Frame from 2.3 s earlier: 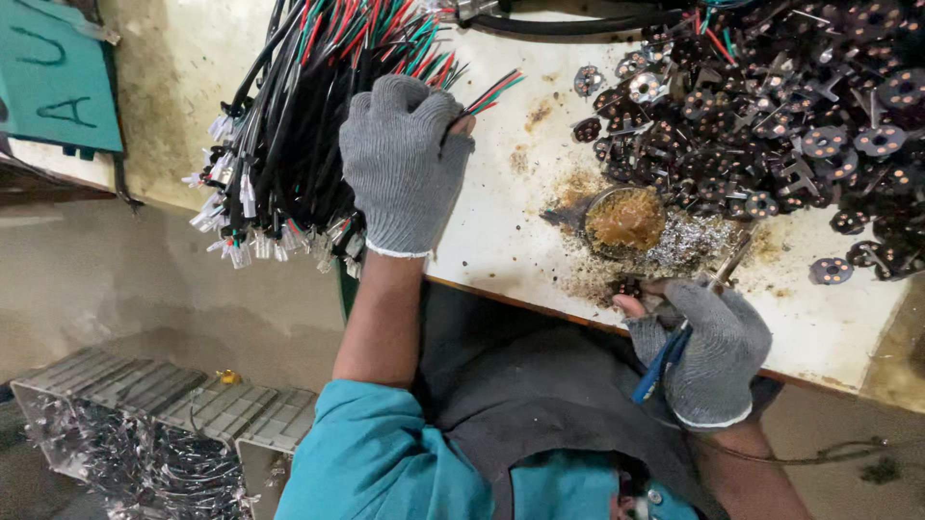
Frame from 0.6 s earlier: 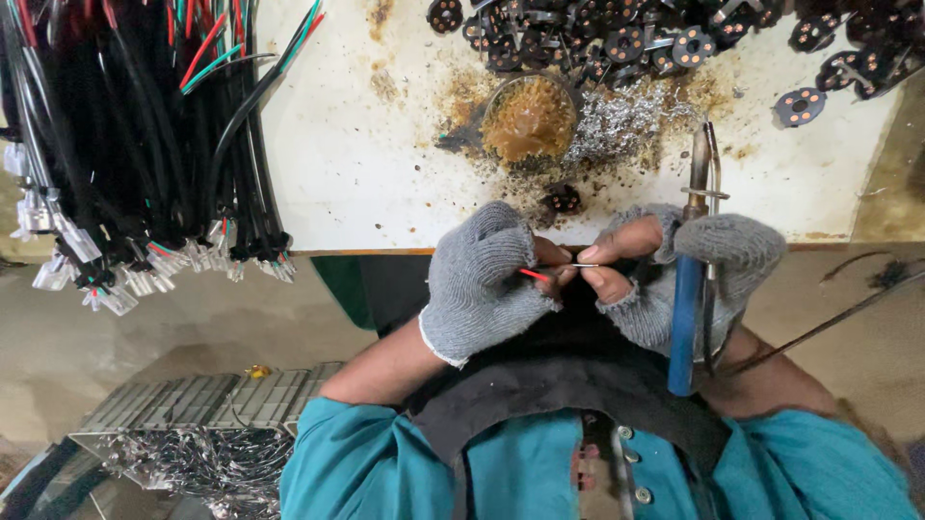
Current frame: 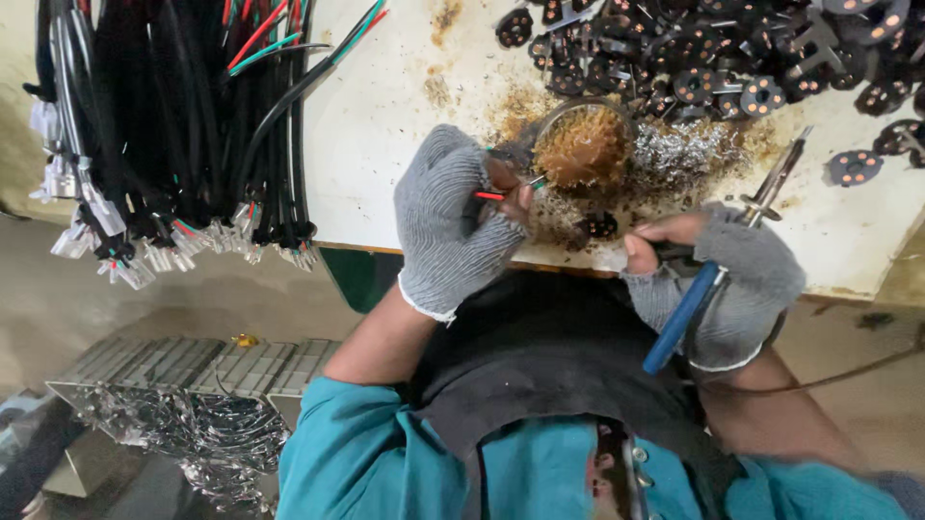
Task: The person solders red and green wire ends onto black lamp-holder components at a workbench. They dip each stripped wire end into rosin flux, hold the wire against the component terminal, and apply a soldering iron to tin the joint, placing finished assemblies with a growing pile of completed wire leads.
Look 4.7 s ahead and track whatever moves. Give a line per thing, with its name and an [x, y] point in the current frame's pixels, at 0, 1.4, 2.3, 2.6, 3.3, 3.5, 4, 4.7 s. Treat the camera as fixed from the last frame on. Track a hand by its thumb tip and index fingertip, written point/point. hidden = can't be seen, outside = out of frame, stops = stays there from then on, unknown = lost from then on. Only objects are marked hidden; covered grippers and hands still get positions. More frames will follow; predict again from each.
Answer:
blue-handled soldering iron: [723, 260] [658, 315] [634, 327] [638, 326] [645, 334] [643, 335] [637, 329] [692, 292]
black cable with red and green wires: [480, 196] [532, 254] [537, 259] [537, 259] [539, 262] [537, 261] [536, 258] [534, 248]
left hand: [519, 188]/[495, 194] [559, 265]/[552, 245] [572, 260]/[552, 255] [573, 268]/[556, 253] [567, 283]/[556, 254] [570, 279]/[554, 255] [571, 270]/[558, 245] [571, 261]/[558, 234]
right hand: [626, 241]/[645, 246] [600, 325]/[626, 282] [614, 330]/[613, 297] [613, 322]/[612, 290] [624, 331]/[617, 299] [622, 332]/[615, 300] [617, 324]/[609, 292] [636, 287]/[659, 260]

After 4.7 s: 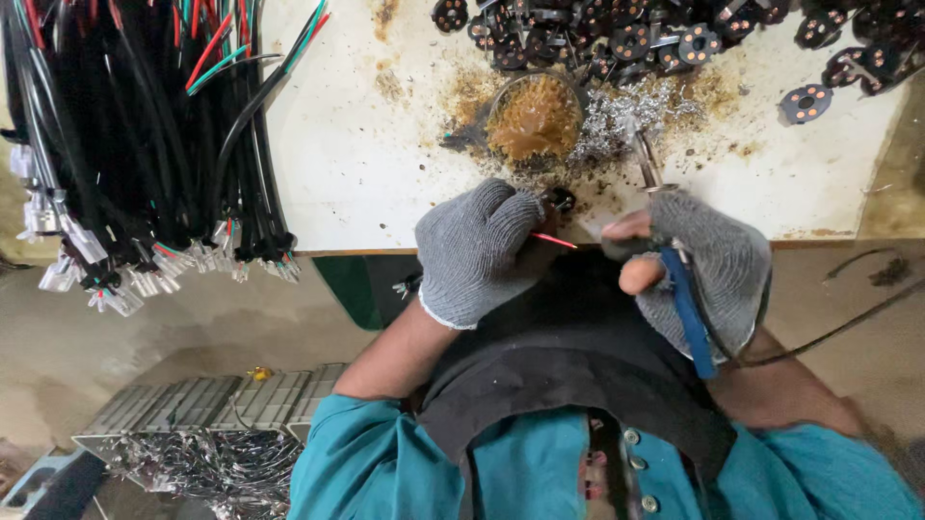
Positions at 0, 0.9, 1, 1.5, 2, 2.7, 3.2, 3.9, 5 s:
blue-handled soldering iron: [672, 257] [656, 228] [668, 225] [678, 230] [693, 251] [742, 229] [685, 254] [685, 258] [670, 250]
black cable with red and green wires: [513, 235] [523, 226] [525, 224] [520, 251] [536, 261] [521, 259] [534, 253] [537, 264] [447, 171]
black round lamp-holder disc: [559, 201] [561, 197] [561, 197] [554, 208] [553, 205] [538, 202] [545, 195] [545, 194] [447, 71]
left hand: [552, 243]/[534, 218] [564, 231]/[545, 207] [563, 227]/[542, 207] [559, 268]/[552, 238] [567, 276]/[552, 265] [561, 253]/[544, 259] [560, 261]/[562, 252] [570, 275]/[554, 262] [489, 169]/[467, 162]
right hand: [617, 260]/[636, 230] [562, 234]/[580, 214] [561, 224]/[583, 220] [576, 237]/[595, 233] [593, 253]/[610, 239] [629, 236]/[646, 225] [589, 280]/[636, 242] [601, 266]/[638, 246] [596, 245]/[623, 230]

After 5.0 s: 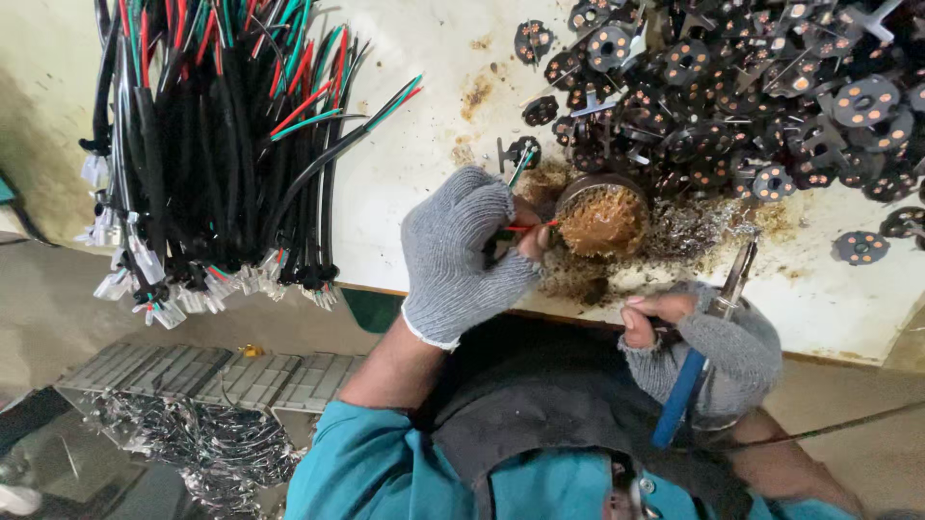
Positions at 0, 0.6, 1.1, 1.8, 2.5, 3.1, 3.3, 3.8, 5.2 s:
blue-handled soldering iron: [704, 342] [716, 342] [666, 330] [658, 328] [661, 385] [647, 375] [648, 376] [658, 377] [667, 367]
black cable with red and green wires: [499, 231] [526, 329] [565, 327] [570, 294] [569, 289] stops
black round lamp-holder disc: [523, 152] [584, 289] [598, 301] [592, 280] [597, 280] stops
left hand: [540, 235]/[521, 226] [554, 368]/[537, 351] [586, 377]/[568, 355] [582, 305]/[571, 288] [586, 301]/[572, 306] [590, 308]/[574, 305] [592, 308]/[578, 309] [589, 316]/[579, 307] [591, 303]/[585, 296]
right hand: [631, 321]/[660, 313] [619, 310]/[639, 286] [627, 307]/[628, 319] [634, 303]/[619, 284] [626, 369]/[622, 352] [625, 374]/[621, 354] [628, 373]/[624, 350] [639, 373]/[631, 349] [641, 362]/[653, 355]

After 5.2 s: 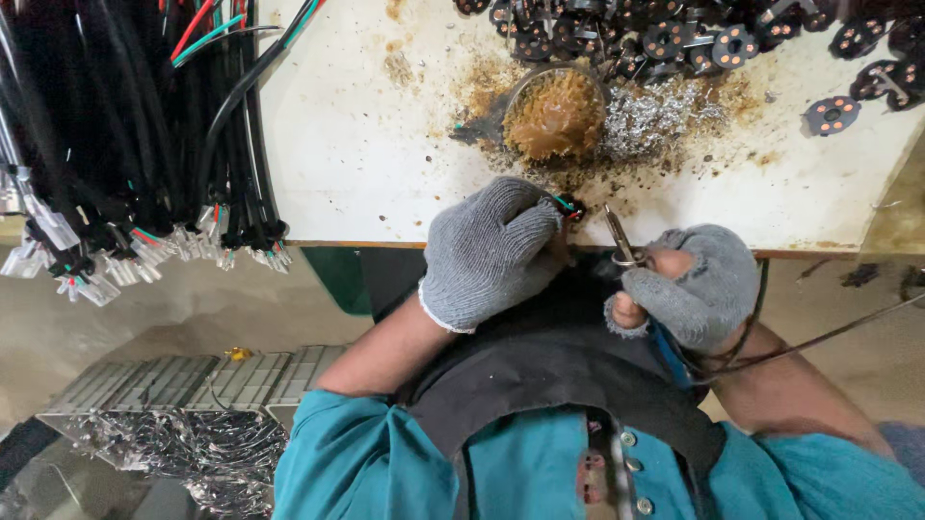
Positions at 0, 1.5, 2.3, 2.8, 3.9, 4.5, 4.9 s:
blue-handled soldering iron: [646, 296] [690, 239] outside [835, 204] [746, 213] [700, 252] [730, 222]
black cable with red and green wires: [535, 221] [541, 207] stops
black round lamp-holder disc: [831, 116] [831, 116] [831, 116] [774, 150] [691, 190] [669, 188] [649, 212]
left hand: [562, 237]/[553, 228] [567, 229]/[554, 215] [560, 221]/[552, 213] [562, 221]/[552, 216] [567, 220]/[554, 215] [567, 220]/[557, 207] [567, 224]/[555, 215]
right hand: [620, 296]/[631, 286] [603, 221]/[604, 209] [832, 130]/[904, 124] [749, 158]/[778, 163] [684, 179]/[700, 183] [661, 219]/[653, 214] [676, 190]/[677, 190]

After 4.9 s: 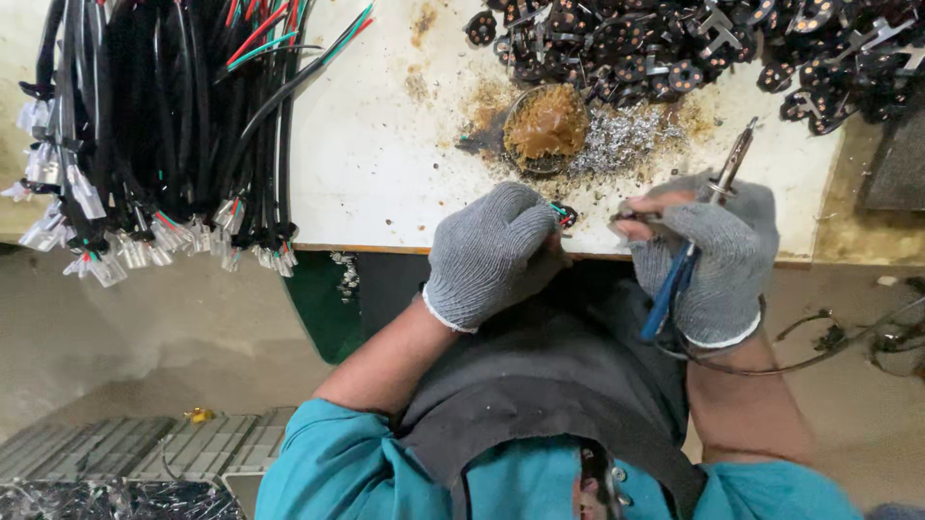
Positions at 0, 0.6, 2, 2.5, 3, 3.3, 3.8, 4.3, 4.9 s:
blue-handled soldering iron: [697, 235] [666, 283] [647, 298] [687, 287] [749, 267] [699, 268] [643, 283] [657, 275] [649, 243]
black cable with red and green wires: [535, 225] [546, 230] [549, 238] [512, 257] [526, 245] [522, 242] [517, 248] [522, 247] [476, 262]
black round lamp-holder disc: [565, 217] [570, 220] [576, 224] [549, 253] [558, 241] [558, 240] [554, 247] [559, 244] [533, 191]
black round lamp-holder disc: [627, 211] [596, 241] [592, 250] hidden hidden hidden [586, 236] [590, 237] [592, 203]
left hand: [555, 244]/[545, 233] [568, 247]/[558, 229] [571, 258]/[566, 231] [532, 259]/[522, 257] [543, 251]/[523, 254] [546, 248]/[524, 250] [535, 252]/[526, 250] [542, 250]/[530, 246] [457, 266]/[459, 254]
right hand: [649, 209]/[650, 210] [609, 250]/[603, 237] [614, 293]/[607, 261] [608, 291]/[625, 284] [642, 299]/[638, 269] [626, 265]/[627, 253] [594, 252]/[592, 241] [601, 243]/[619, 251] [609, 235]/[623, 229]

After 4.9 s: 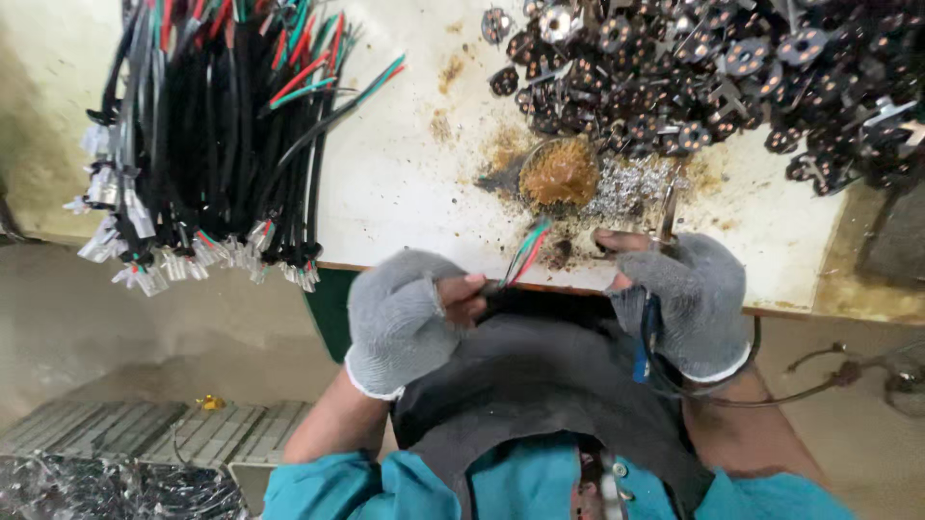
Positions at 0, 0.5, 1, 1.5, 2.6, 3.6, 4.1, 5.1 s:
blue-handled soldering iron: [656, 282] [650, 267] [660, 281] [652, 283] [688, 314] [678, 324] [724, 331] [670, 324]
black cable with red and green wires: [289, 152] [289, 152] [289, 152] [296, 144] [548, 277] [552, 286] [538, 295] [541, 301]
black round lamp-holder disc: [603, 240] [596, 241] [597, 251] [587, 254] stops
left hand: [470, 291]/[472, 282] [615, 384]/[631, 374] unknown
right hand: [617, 270]/[631, 267] [609, 253]/[622, 247] [590, 270]/[623, 268] [585, 271]/[617, 275] [598, 298]/[613, 289] [588, 306]/[606, 301] [595, 320]/[631, 302] [580, 319]/[596, 307]

